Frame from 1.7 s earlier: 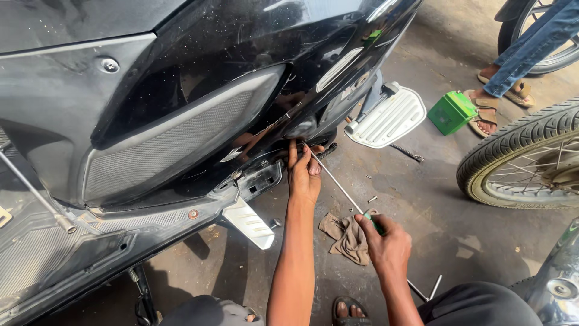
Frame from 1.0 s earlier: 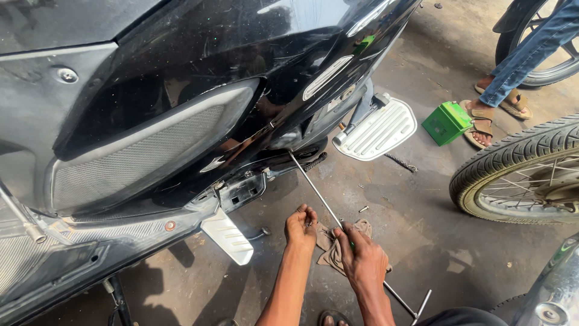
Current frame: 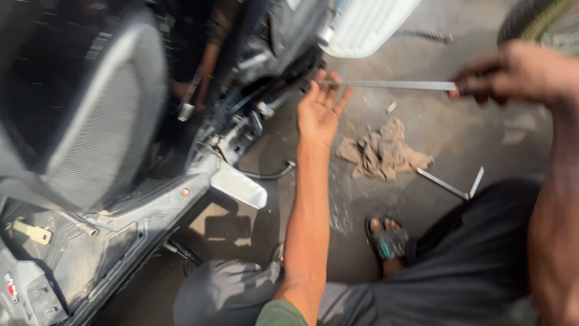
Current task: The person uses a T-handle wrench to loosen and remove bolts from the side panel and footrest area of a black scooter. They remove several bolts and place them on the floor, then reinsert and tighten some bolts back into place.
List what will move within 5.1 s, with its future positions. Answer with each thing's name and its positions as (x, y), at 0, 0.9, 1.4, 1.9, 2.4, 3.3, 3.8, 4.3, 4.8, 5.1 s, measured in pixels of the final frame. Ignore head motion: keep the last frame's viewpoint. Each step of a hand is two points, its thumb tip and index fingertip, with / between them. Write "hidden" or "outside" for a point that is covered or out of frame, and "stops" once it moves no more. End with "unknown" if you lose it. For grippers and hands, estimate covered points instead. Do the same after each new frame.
long screwdriver with green handle: (416, 86) (380, 115) (371, 95) (374, 96) (385, 113) (392, 64) (387, 69) (389, 74) (386, 72) (381, 72)
left hand: (313, 83)/(323, 75) (319, 73)/(322, 70) (294, 39)/(306, 24) (305, 45)/(294, 42) (320, 32)/(317, 30) (315, 21)/(320, 10) (310, 25)/(316, 14) (310, 28)/(316, 14) stops
right hand: (447, 95)/(452, 88) (412, 138)/(411, 131) (390, 116)/(384, 97) (393, 118)/(389, 100) (408, 139)/(408, 128) (411, 86)/(410, 69) (409, 90)/(403, 74) (412, 93)/(406, 80) (408, 94)/(404, 80) (401, 92)/(395, 75)

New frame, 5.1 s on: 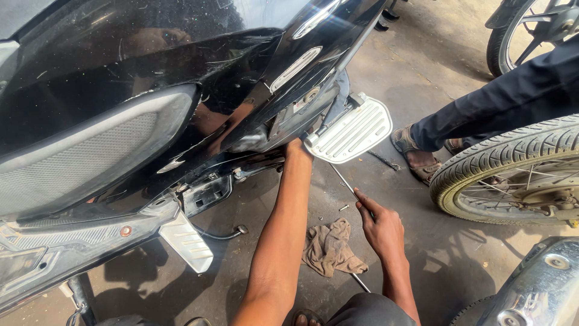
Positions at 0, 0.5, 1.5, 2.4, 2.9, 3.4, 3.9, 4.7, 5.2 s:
long screwdriver with green handle: (346, 182) (364, 189) (327, 201) (349, 189) (340, 188) (333, 180) (335, 182) (332, 186) (328, 191)
left hand: (300, 128)/(309, 118) (297, 129)/(310, 119) (295, 127)/(309, 115) (292, 130)/(306, 122) (286, 129)/(299, 120) (286, 133)/(297, 123) (293, 122)/(301, 111) (295, 112)/(300, 111) (294, 111)/(298, 111)
right hand: (357, 204)/(355, 189) (378, 215)/(377, 205) (345, 223)/(344, 216) (364, 216)/(362, 206) (353, 211)/(351, 198) (341, 203)/(341, 191) (345, 203)/(344, 189) (342, 206)/(341, 195) (336, 211)/(334, 200)

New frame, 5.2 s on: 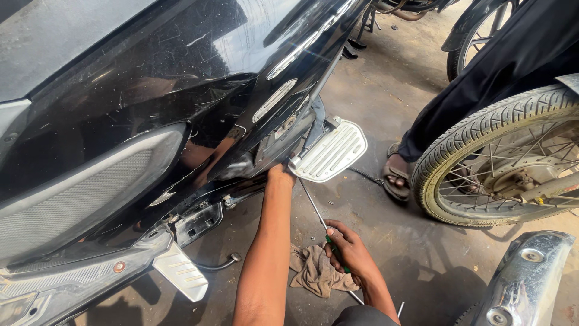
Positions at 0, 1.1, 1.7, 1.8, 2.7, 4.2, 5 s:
left hand: (279, 141)/(282, 141) (299, 176)/(289, 157) (298, 164)/(288, 156) (298, 168)/(289, 156) (298, 164)/(286, 158) (291, 190)/(280, 172) (239, 267)/(250, 247)
right hand: (328, 234)/(325, 223) (329, 235)/(337, 233) (339, 226)/(341, 231) (333, 226)/(322, 240) (332, 246)/(338, 222) (332, 238)/(331, 246) (330, 228)/(325, 237)

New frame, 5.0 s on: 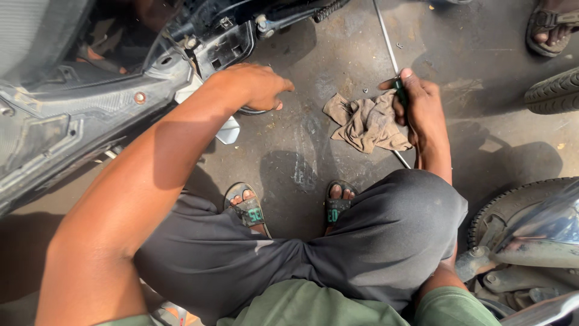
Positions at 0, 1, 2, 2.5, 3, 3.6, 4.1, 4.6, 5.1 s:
long screwdriver with green handle: (389, 47) (385, 50) (382, 55) (374, 57) (385, 52) (385, 54) (383, 50) (385, 51) (396, 49)
left hand: (280, 110)/(293, 89) (454, 312)/(494, 313) (442, 242)/(433, 207) (401, 170)/(393, 146) (395, 153)/(384, 137) (378, 122)/(372, 105) (370, 104)/(361, 89) (352, 74)/(345, 63) (343, 62)/(337, 52)
right hand: (400, 72)/(389, 85) (383, 86)/(402, 82) (385, 87)/(396, 80) (375, 93)/(383, 91) (394, 82)/(388, 84) (392, 83)/(391, 81) (386, 79)/(387, 82) (391, 72)/(398, 81) (396, 76)/(411, 72)

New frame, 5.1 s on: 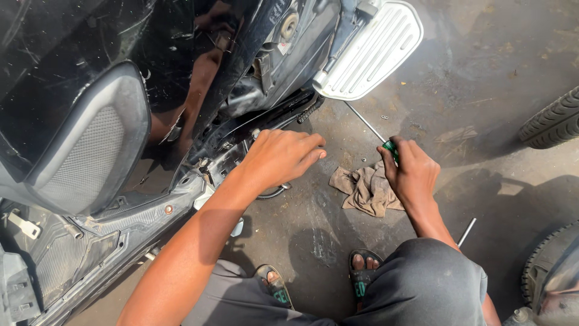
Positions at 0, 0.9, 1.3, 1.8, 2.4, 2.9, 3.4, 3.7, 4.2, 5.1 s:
long screwdriver with green handle: (372, 129) (358, 128) (376, 125) (364, 135) (431, 141) (410, 154) (422, 150) (442, 153) (374, 166) (353, 162)
left hand: (322, 154)/(317, 146) (296, 154)/(292, 143) (301, 155)/(296, 146) (299, 158)/(296, 148) (358, 173)/(359, 174) (363, 168)/(358, 168) (346, 180)/(340, 178) (339, 176)/(325, 166) (346, 152)/(343, 146) (279, 104)/(288, 98)
right hand: (378, 150)/(391, 144) (369, 146)/(372, 131) (385, 140)/(393, 135) (379, 142)/(364, 158) (419, 156)/(414, 165) (398, 179)/(397, 185) (407, 182)/(406, 184) (425, 181)/(421, 186) (400, 202)/(402, 181) (385, 194)/(387, 171)

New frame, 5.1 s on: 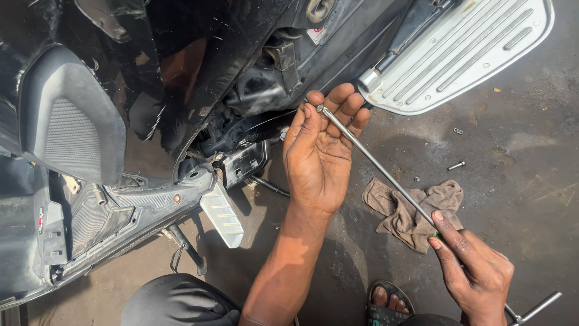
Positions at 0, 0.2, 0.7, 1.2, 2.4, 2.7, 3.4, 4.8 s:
long screwdriver with green handle: (398, 187) (397, 183) (408, 173) (394, 147) (381, 158) (377, 148) (362, 154) (373, 165)
small metal screw: (319, 109) (314, 96) (292, 35) (281, 37) (279, 39) (279, 36) (272, 38) (272, 37)
left hand: (307, 106)/(320, 101) (311, 101)/(333, 100) (309, 77)/(300, 55) (289, 58)/(255, 33) (271, 58)/(271, 68) (280, 53)/(267, 73) (282, 63)/(273, 110) (284, 63)/(254, 59)
right hand: (431, 237)/(440, 211) (435, 244)/(445, 218) (457, 264)/(463, 221) (448, 240)/(433, 181) (429, 247)/(424, 194) (425, 232)/(417, 179) (412, 247)/(402, 194) (426, 270)/(420, 207)

